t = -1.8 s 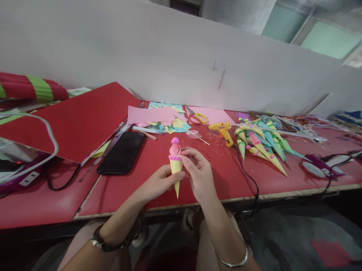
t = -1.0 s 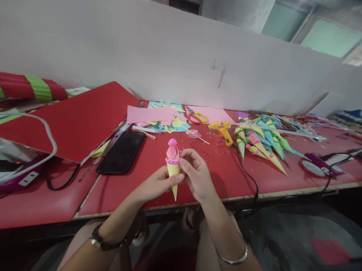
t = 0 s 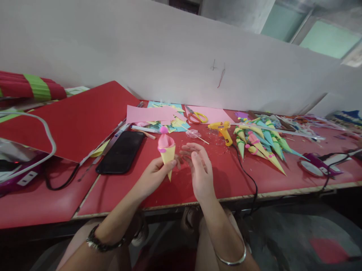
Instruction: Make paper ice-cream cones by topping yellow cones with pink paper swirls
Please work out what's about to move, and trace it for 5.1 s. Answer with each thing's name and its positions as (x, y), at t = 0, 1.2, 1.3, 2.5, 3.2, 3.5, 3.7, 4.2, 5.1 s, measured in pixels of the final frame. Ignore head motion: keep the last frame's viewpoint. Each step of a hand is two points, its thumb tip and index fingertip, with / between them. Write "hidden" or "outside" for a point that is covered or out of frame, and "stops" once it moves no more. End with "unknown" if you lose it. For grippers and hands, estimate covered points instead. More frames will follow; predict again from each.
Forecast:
yellow paper cone with pink swirl: (167, 154) (154, 151) (153, 151) (163, 151) (165, 151) (167, 152) (168, 152) (172, 153) (178, 158)
left hand: (177, 162)/(178, 167) (165, 155)/(164, 174) (164, 155)/(161, 174) (172, 154)/(173, 169) (174, 155)/(170, 172) (175, 157)/(172, 174) (176, 157)/(172, 174) (177, 157)/(171, 175) (185, 168)/(180, 178)
right hand: (193, 153)/(188, 148) (170, 165)/(166, 169) (174, 161)/(171, 162) (185, 155)/(183, 152) (187, 153)/(185, 155) (188, 153)/(184, 153) (184, 155)/(183, 152) (187, 154)/(186, 149) (183, 156)/(184, 146)

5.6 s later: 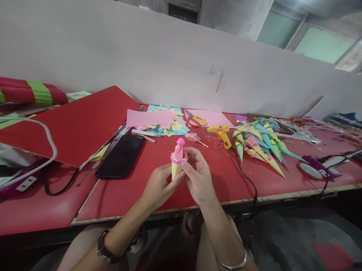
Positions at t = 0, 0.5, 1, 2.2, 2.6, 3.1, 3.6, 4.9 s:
yellow paper cone with pink swirl: (177, 162) (189, 160) (188, 161) (194, 155) (177, 171) stops
lump of bright pink clay: hidden (172, 170) (162, 163) (140, 156) (148, 158) (160, 170) (161, 166) hidden
left hand: (184, 172)/(177, 184) (174, 164)/(176, 169) (163, 154)/(166, 155) (152, 151)/(155, 150) (159, 152)/(162, 151) (160, 152)/(170, 147) (174, 161)/(176, 161) (180, 170)/(168, 176)
right hand: (182, 162)/(184, 152) (196, 153)/(195, 147) (193, 153)/(194, 148) (203, 149)/(205, 145) (174, 167)/(183, 151) (166, 171)/(162, 161) (172, 167)/(167, 170) (191, 154)/(189, 152)

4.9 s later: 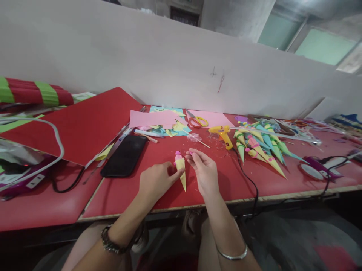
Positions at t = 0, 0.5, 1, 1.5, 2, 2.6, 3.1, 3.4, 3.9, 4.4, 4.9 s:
yellow paper cone with pink swirl: (181, 169) (182, 168) (177, 158) (181, 156) (182, 158) (187, 160) (185, 165) (183, 164) (182, 164) (181, 162) (178, 163)
left hand: (183, 169)/(170, 175) (184, 171)/(173, 174) (180, 167)/(176, 170) (184, 165)/(176, 178) (187, 170)/(182, 175) (187, 175)/(185, 173) (189, 168)/(189, 173) (186, 165)/(187, 170) (186, 165)/(187, 169) (185, 166)/(185, 169) (184, 168)/(182, 171)
right hand: (193, 153)/(191, 151) (190, 154)/(187, 154) (195, 152)/(193, 154) (196, 152)/(193, 151) (197, 153)/(195, 154) (193, 153)/(191, 155) (192, 153)/(190, 154) (193, 154)/(190, 149) (186, 158)/(183, 156) (187, 157)/(183, 156) (183, 160)/(183, 158)

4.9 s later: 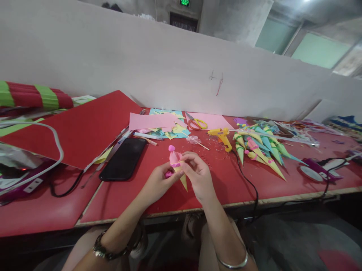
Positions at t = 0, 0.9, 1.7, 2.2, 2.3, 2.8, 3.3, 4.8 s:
yellow paper cone with pink swirl: (178, 166) (179, 168) (191, 164) (185, 163) (185, 162) (187, 170) (187, 170) (176, 162)
lump of bright pink clay: (169, 174) (168, 175) (170, 174) (168, 166) (170, 167) (170, 169) (171, 171) (168, 172)
left hand: (184, 171)/(182, 174) (183, 170)/(182, 175) (181, 173)/(183, 167) (173, 166)/(175, 155) (174, 168)/(176, 154) (172, 167)/(173, 149) (173, 163)/(179, 156) (181, 166)/(183, 171)
right hand: (182, 163)/(182, 161) (183, 163)/(184, 156) (191, 156)/(192, 152) (184, 164)/(188, 160) (185, 162)/(185, 158) (174, 169)/(167, 166) (201, 154)/(198, 156) (195, 156)/(192, 152)

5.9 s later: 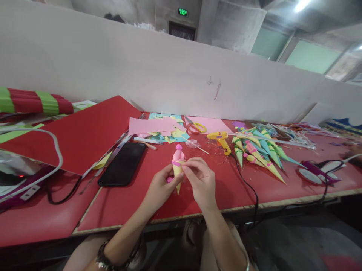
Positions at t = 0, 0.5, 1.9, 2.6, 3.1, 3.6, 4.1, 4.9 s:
yellow paper cone with pink swirl: (178, 168) (180, 168) (174, 165) (164, 157) (174, 155) (178, 165) stops
lump of bright pink clay: (170, 180) (170, 180) hidden hidden (164, 173) (161, 174) (167, 176) hidden
left hand: (185, 173)/(183, 176) (184, 175)/(182, 178) (183, 171)/(181, 174) (172, 164)/(174, 168) (174, 169)/(178, 171) (161, 158)/(166, 162) (166, 160)/(173, 158) (178, 173)/(172, 179)
right hand: (185, 167)/(182, 166) (183, 167)/(186, 156) (193, 165)/(192, 152) (171, 175)/(169, 176) (180, 168)/(175, 175) (180, 174)/(184, 181) (170, 176)/(165, 173) (186, 164)/(183, 160)

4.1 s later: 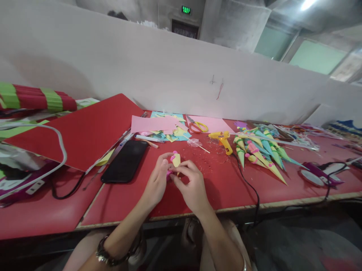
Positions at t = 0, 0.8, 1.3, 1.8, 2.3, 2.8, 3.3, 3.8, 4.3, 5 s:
yellow paper cone with pink swirl: (177, 162) (177, 162) (179, 163) (183, 154) (190, 155) (195, 165) (184, 173) (181, 171) stops
lump of bright pink clay: (169, 174) hidden hidden hidden (179, 184) (176, 182) (173, 180) (172, 179) hidden hidden
left hand: (168, 158)/(174, 157) (179, 172)/(173, 177) (178, 175)/(172, 177) (181, 166)/(175, 180) (187, 172)/(182, 184) (192, 189)/(184, 201) (188, 178)/(185, 185) (187, 174)/(183, 182) stops
right hand: (172, 174)/(167, 171) (188, 162)/(185, 159) (189, 161)/(187, 156) (197, 158)/(197, 156) (203, 157)/(202, 157) (201, 158)/(200, 162) (185, 165)/(185, 168) (196, 160)/(194, 156) (190, 163)/(186, 161) (184, 166)/(187, 154)

